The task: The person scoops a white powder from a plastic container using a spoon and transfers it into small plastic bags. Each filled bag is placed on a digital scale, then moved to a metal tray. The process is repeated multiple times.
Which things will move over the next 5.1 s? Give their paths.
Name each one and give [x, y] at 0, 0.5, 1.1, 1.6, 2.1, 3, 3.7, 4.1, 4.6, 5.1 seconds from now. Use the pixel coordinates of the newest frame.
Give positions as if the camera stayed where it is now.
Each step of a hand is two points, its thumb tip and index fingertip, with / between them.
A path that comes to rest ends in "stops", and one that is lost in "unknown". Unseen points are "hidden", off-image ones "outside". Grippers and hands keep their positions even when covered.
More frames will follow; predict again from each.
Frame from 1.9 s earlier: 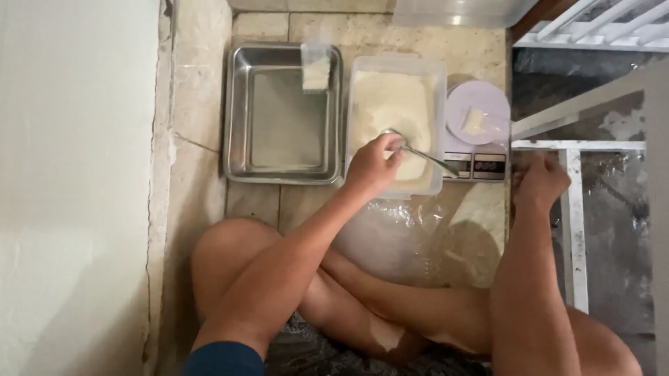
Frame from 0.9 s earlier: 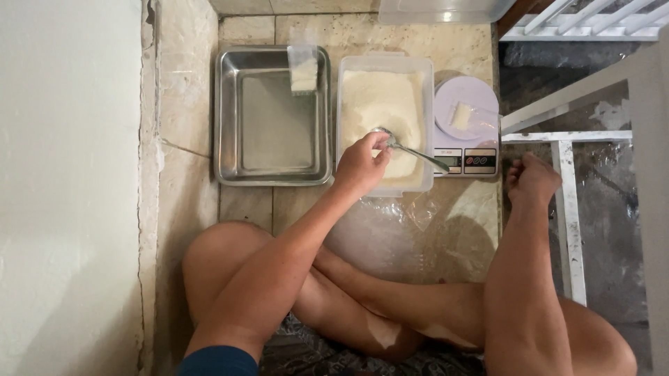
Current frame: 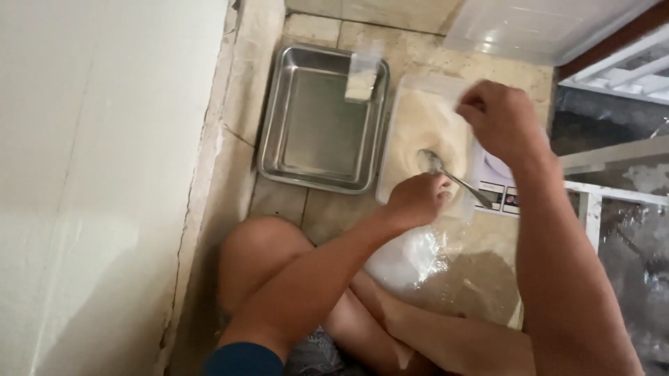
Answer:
metal spoon: [454, 179] [454, 179] [454, 179] [454, 179] [460, 184] [467, 179] [498, 179] [492, 177] [494, 177] [489, 180]
small clear plastic bag: [452, 113] [357, 84] [362, 87] stops
small clear plastic bag: hidden hidden hidden hidden [450, 222] [406, 125] [404, 130] [413, 134] [424, 148] [431, 163]
left hand: [448, 192]/[449, 184] [431, 201]/[430, 196] [421, 178]/[424, 167] [458, 207]/[451, 195] [466, 219]/[465, 221] [411, 131]/[414, 136] [411, 130]/[415, 137] [419, 133]/[422, 141] [441, 145]/[436, 145] [426, 145]/[433, 146]
right hand: [458, 108]/[461, 102] [369, 87]/[372, 81] [434, 219]/[445, 200] [435, 250]/[429, 248] [503, 203]/[501, 189] [490, 182]/[480, 180] [538, 188]/[525, 183] [529, 186]/[516, 181] [531, 184]/[517, 179] [525, 185]/[510, 184]

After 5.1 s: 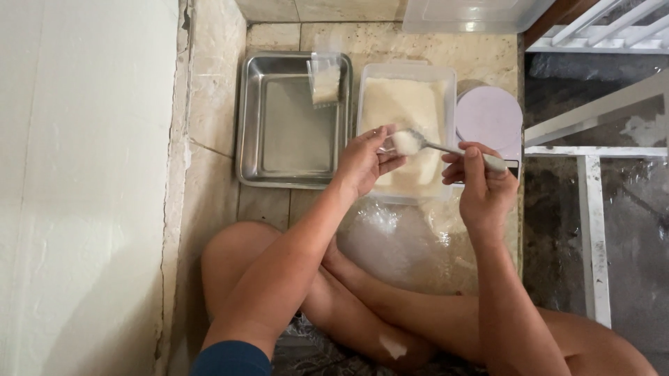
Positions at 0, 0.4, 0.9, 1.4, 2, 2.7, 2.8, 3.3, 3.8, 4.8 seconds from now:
metal spoon: [450, 150] [466, 144] [473, 140] [441, 162] [434, 160] stops
small clear plastic bag: [395, 144] [398, 138] [399, 135] [392, 131] [474, 115] [486, 128] [486, 128] [486, 128] [487, 128] [444, 182]
left hand: [385, 126]/[394, 127] [377, 124]/[389, 125] [377, 124]/[390, 123] [380, 116]/[387, 120] [398, 134]/[397, 135] [392, 136]/[396, 132] [394, 137]/[396, 133] [395, 136]/[397, 133] [397, 144]/[398, 137] [440, 193]/[432, 146]
right hand: [475, 148]/[462, 149] [497, 147]/[481, 144] [508, 143]/[493, 140] [456, 157]/[461, 159] [490, 109]/[484, 117] [565, 179]/[563, 182] [575, 180]/[569, 185] [562, 186]/[561, 177] [510, 141]/[506, 159] [465, 163]/[472, 164]

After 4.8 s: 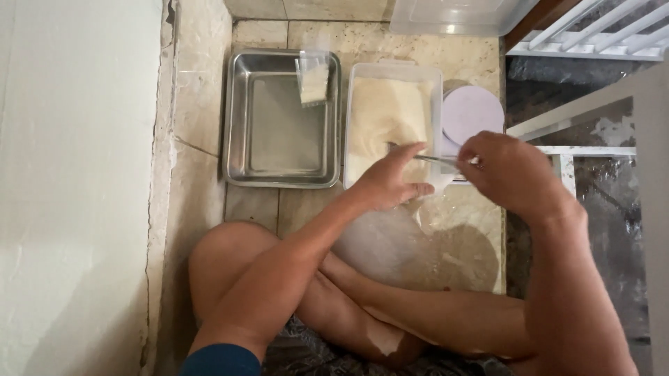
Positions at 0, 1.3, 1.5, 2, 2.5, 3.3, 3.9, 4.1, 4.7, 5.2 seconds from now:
small clear plastic bag: [440, 178] [403, 175] [411, 175] [470, 115] [483, 132] [483, 132] [478, 129] [445, 158] [402, 158] [397, 162]
left hand: [433, 189]/[425, 144] [410, 172]/[399, 175] [416, 179]/[414, 174] [404, 165]/[404, 154] [401, 159]/[402, 152] [401, 156]/[400, 149] [402, 157]/[404, 149] [419, 171]/[411, 128] [408, 154]/[401, 162] [401, 160]/[390, 165]
right hand: [458, 160]/[464, 162] [412, 162]/[413, 169] [418, 160]/[428, 141] [486, 106]/[482, 107] [537, 161]/[531, 177] [527, 165]/[524, 167] [505, 139]/[505, 134] [482, 145]/[478, 140] [414, 158]/[415, 162] [405, 163]/[407, 169]

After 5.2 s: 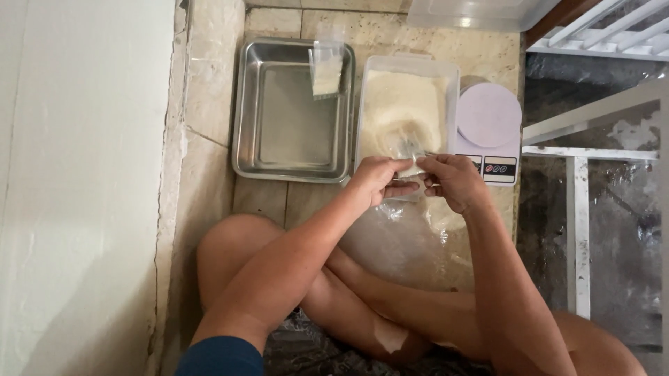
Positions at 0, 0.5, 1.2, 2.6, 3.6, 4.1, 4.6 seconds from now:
small clear plastic bag: [409, 159] [427, 161] [489, 128] [489, 128] [466, 101] [317, 77] [318, 61]
left hand: [414, 157]/[401, 161] [425, 168]/[424, 156] [412, 153]/[410, 143] [410, 149]/[404, 138] [399, 146]/[404, 140] [306, 112]/[306, 107] [318, 84]/[305, 66]
right hand: [418, 161]/[419, 167] [448, 154]/[445, 146] [531, 144]/[525, 157] [529, 142]/[526, 153] [477, 97]/[483, 100] [328, 80]/[331, 76] [323, 52]/[326, 32]

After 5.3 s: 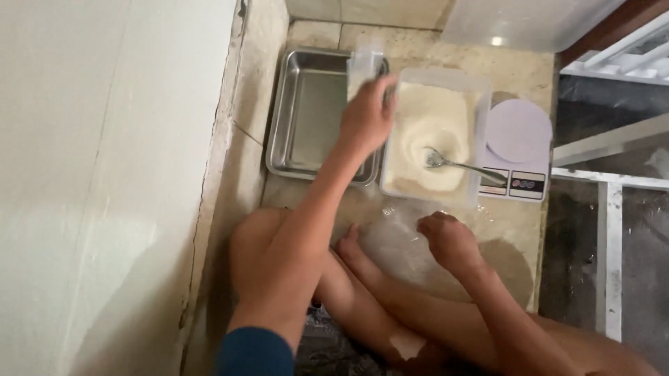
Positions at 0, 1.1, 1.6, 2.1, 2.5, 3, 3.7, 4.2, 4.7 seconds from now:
metal spoon: [464, 167] [476, 177] [484, 176] [513, 175] [515, 172] [524, 171] [523, 172] [526, 171] [517, 170]
small clear plastic bag: hidden [412, 126] [406, 129] [406, 132] [409, 132] [416, 132] [412, 135] [417, 135] [426, 136]
left hand: [396, 95]/[395, 78] [427, 143]/[423, 140] [414, 134]/[419, 135] [413, 132]/[419, 139] [419, 136]/[420, 140] [426, 136]/[427, 144] [415, 140]/[425, 141] [424, 135]/[428, 143] [434, 140]/[434, 145]
right hand: [421, 231]/[421, 228] [491, 174]/[484, 172] [499, 176]/[489, 174] [538, 176]/[527, 174] [542, 175]/[528, 172] [551, 173]/[537, 174] [549, 171]/[532, 173] [553, 172]/[537, 173] [545, 170]/[525, 172]

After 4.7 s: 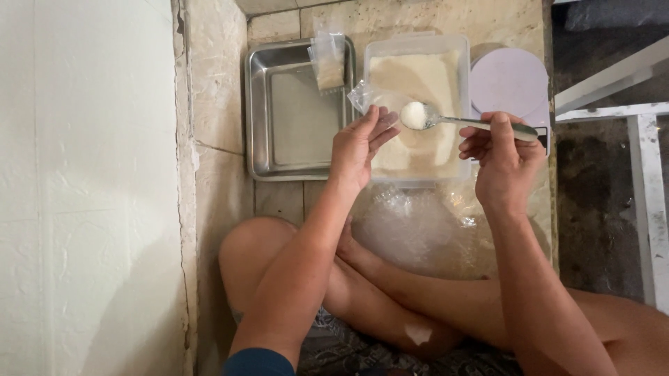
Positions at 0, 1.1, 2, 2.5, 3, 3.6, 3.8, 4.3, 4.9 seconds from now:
metal spoon: [469, 122] [467, 121] [476, 125] [477, 117] [490, 114] [444, 140] stops
small clear plastic bag: [372, 104] [393, 122] [376, 114] [383, 117] [382, 114] [409, 124] [474, 96] [502, 90] [502, 90]
left hand: [378, 108]/[386, 111] [374, 114]/[387, 112] [353, 109]/[366, 105] [360, 110]/[373, 107] [361, 111]/[372, 108] [388, 117]/[394, 129] [390, 120]/[392, 116] [387, 122]/[389, 118] [382, 113]/[385, 115]
right hand: [501, 115]/[480, 122] [495, 116]/[475, 121] [498, 120]/[482, 124] [502, 112]/[483, 116] [517, 115]/[500, 117] [432, 125]/[430, 127] [491, 95]/[487, 101] [547, 106]/[542, 132] [392, 177]/[388, 146]

